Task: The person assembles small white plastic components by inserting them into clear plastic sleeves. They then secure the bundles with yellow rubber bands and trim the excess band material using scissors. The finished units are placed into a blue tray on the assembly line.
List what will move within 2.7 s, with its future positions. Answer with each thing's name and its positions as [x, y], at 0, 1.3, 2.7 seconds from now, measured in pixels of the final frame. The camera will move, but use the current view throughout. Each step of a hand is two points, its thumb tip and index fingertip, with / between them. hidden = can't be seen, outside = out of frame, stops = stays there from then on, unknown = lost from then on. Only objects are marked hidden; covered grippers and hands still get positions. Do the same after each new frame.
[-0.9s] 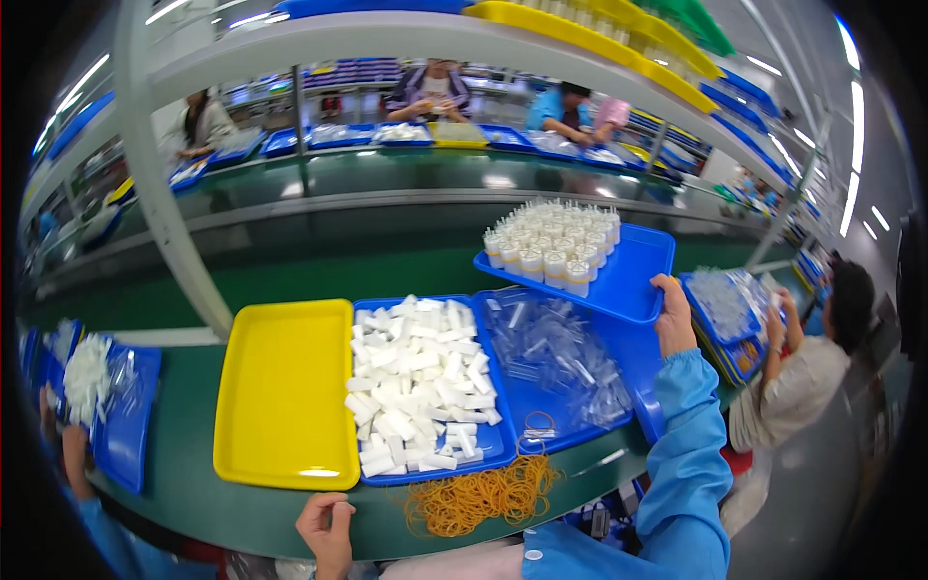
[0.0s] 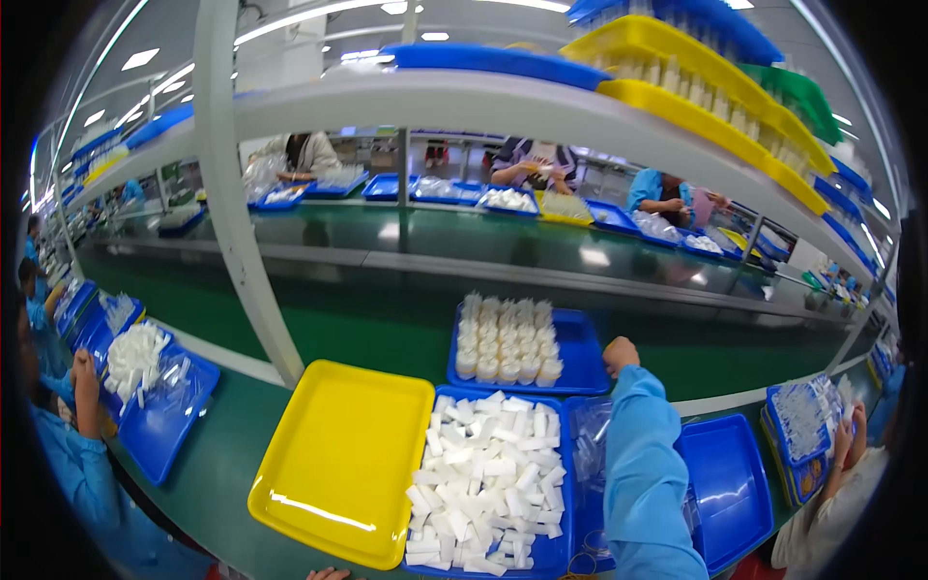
blue tray with bundled white components: [528, 349] [484, 353] [484, 353]
blue tray of upright clear-tipped parts: [674, 25] [664, 17] [703, 126]
right hand: [606, 354]/[609, 354] [717, 20]/outside unknown

